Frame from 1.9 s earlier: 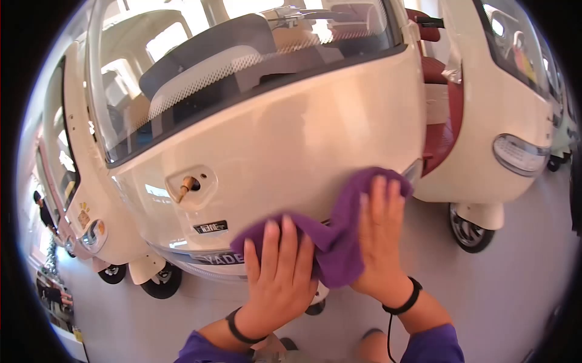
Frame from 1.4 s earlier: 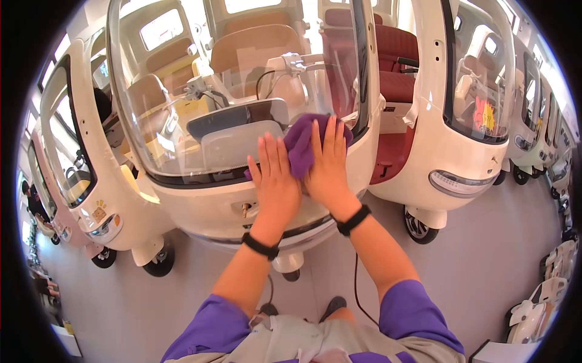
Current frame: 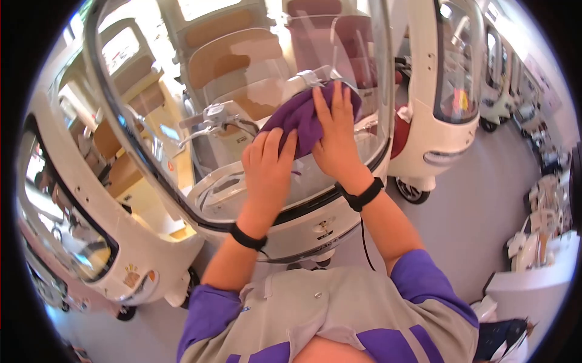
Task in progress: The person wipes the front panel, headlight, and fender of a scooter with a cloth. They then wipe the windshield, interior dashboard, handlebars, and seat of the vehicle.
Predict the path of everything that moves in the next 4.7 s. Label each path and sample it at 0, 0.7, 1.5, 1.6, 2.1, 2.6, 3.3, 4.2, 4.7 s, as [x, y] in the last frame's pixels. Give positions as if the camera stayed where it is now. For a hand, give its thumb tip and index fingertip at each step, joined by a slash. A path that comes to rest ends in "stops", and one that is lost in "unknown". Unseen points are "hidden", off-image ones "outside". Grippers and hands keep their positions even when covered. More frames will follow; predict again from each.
purple cleaning cloth: [304, 120] [358, 132] [448, 100] [447, 101] [466, 56] [470, 55] [463, 35] outside outside
left hand: [290, 157]/[291, 131] [354, 155]/[356, 141] [444, 111]/[445, 99] [442, 114]/[444, 100] [462, 70]/[465, 60] [468, 64]/[469, 55] [458, 42]/[461, 33] [437, 3]/outside [443, 8]/outside
right hand: [314, 133]/[319, 89] [371, 144]/[373, 119] [449, 115]/[452, 99] [448, 118]/[451, 101] [469, 67]/[469, 53] [469, 66]/[471, 50] [462, 48]/[465, 33] [442, 2]/outside [447, 9]/outside

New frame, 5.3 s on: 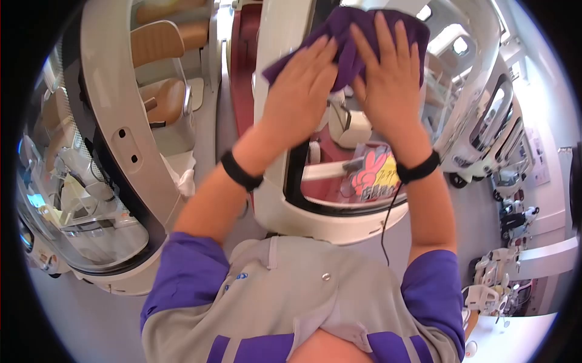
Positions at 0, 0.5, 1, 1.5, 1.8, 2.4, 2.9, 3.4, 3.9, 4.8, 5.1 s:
purple cleaning cloth: [347, 47] [329, 177] [413, 195] [398, 200] [416, 190] [452, 135] [460, 127] [460, 115] [466, 106] [447, 130] [467, 109]
left hand: [326, 84]/[334, 64] [310, 207]/[317, 190] [407, 212]/[409, 206] [382, 218]/[390, 205] [407, 208]/[410, 201] [453, 147]/[454, 144] [458, 138]/[461, 134] [460, 126]/[463, 126] [465, 119]/[467, 118] [443, 133]/[446, 137] [456, 114]/[465, 113]
right hand: [352, 70]/[350, 26] [330, 200]/[325, 179] [408, 205]/[418, 189] [401, 217]/[410, 198] [415, 201]/[424, 184] [446, 145]/[453, 129] [456, 134]/[462, 120] [459, 121]/[463, 112] [463, 112]/[471, 103] [451, 131]/[455, 133] [468, 111]/[472, 111]

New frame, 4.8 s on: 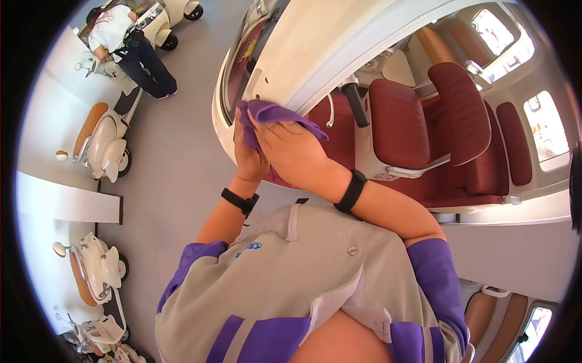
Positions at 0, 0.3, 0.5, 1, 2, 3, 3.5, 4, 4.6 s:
purple cleaning cloth: [271, 116] [284, 56] [291, 60] [287, 130] [369, 104] [321, 61] [319, 59] [346, 64] [345, 70]
left hand: [272, 129]/[258, 106] [292, 93]/[275, 52] [300, 91]/[278, 49] [271, 156]/[270, 141] [381, 120]/[382, 108] [325, 60]/[325, 55] [335, 53]/[328, 53] [373, 82]/[372, 79] [350, 101]/[346, 101]
right hand: [270, 148]/[256, 124] [284, 84]/[274, 60] [287, 89]/[281, 65] [303, 153]/[288, 142] [374, 112]/[366, 102] [333, 70]/[326, 67] [318, 64]/[312, 59] [330, 67]/[326, 62] [348, 53]/[340, 44]

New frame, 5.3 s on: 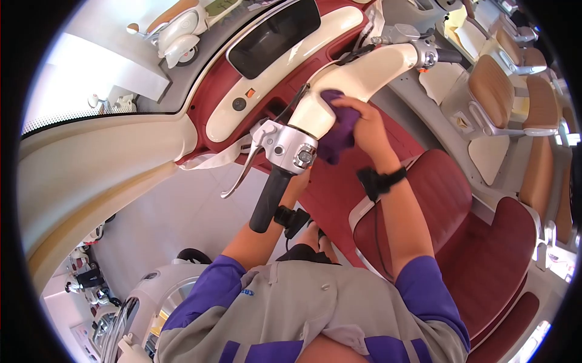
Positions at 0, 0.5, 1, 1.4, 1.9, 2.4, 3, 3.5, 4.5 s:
purple cleaning cloth: [338, 129] [350, 135] [380, 106] [418, 109] [407, 100] [354, 148] [291, 98] [290, 108] [261, 144]
left hand: [307, 153]/[304, 143] [325, 156]/[327, 150] [348, 139]/[352, 131] [371, 151]/[372, 145] [376, 132]/[380, 131] [286, 149]/[289, 142] [293, 115]/[293, 106] [304, 124]/[301, 119] [246, 163]/[249, 147]
right hand: [353, 118]/[337, 103] [355, 125]/[343, 111] [399, 104]/[395, 78] [443, 96]/[444, 75] [421, 96]/[417, 72] [350, 145]/[349, 136] [322, 140]/[317, 131] [323, 143]/[321, 134] [272, 154]/[270, 141]

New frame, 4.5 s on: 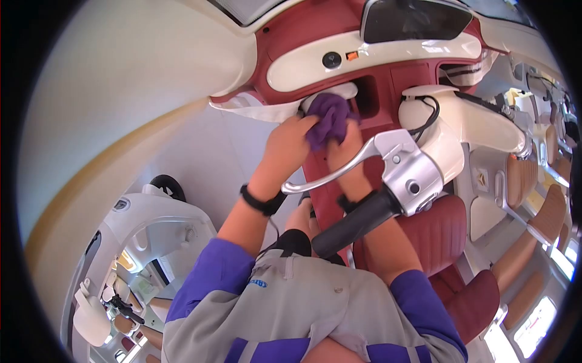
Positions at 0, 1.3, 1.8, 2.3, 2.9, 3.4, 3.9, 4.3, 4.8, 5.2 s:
purple cleaning cloth: [329, 120] [276, 80] [309, 89] [360, 135] [384, 126] [403, 125] [403, 124] [440, 145] [466, 120] [462, 122]
left hand: [303, 134]/[315, 117] [281, 109]/[277, 83] [312, 119]/[308, 98] [346, 152]/[355, 142] [373, 134]/[375, 124] [392, 139]/[397, 126] [393, 138]/[397, 131] [421, 165]/[425, 154] [450, 147]/[455, 136] [467, 130]/[471, 120]
right hand: [334, 137]/[339, 120] [296, 83]/[293, 61] [314, 105]/[328, 81] [355, 155]/[365, 139] [380, 139]/[382, 135] [403, 126]/[410, 117] [410, 121]/[414, 108] [442, 151]/[450, 141] [464, 125]/[474, 114] [474, 107]/[479, 97]

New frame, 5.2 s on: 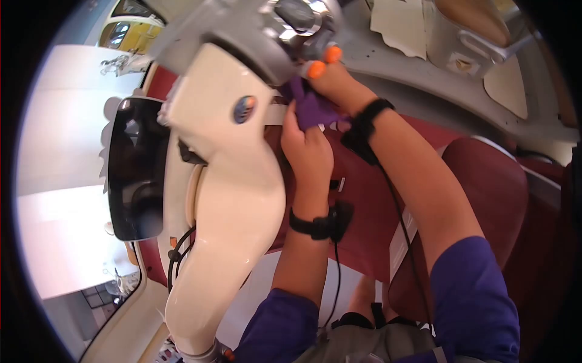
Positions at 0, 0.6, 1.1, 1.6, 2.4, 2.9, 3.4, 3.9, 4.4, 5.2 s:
purple cleaning cloth: [311, 105] [320, 113] [317, 183] [309, 203] [287, 204] [266, 240] [316, 217] [326, 227] [323, 241] [333, 254]
left hand: [310, 117]/[302, 96] [340, 149]/[335, 127] [317, 208]/[314, 198] [290, 218]/[290, 214] [273, 207]/[279, 198] [262, 259]/[257, 251] [305, 233]/[306, 227] [310, 244]/[313, 239] [312, 251]/[315, 243] [328, 269]/[331, 262]
right hand: [303, 66]/[295, 48] [313, 86]/[301, 79] [320, 174]/[310, 157] [326, 200]/[326, 182] [297, 218]/[293, 206] [271, 230]/[264, 223] [323, 218]/[322, 212] [342, 231]/[341, 223] [332, 244]/[333, 237] [348, 259]/[348, 253]

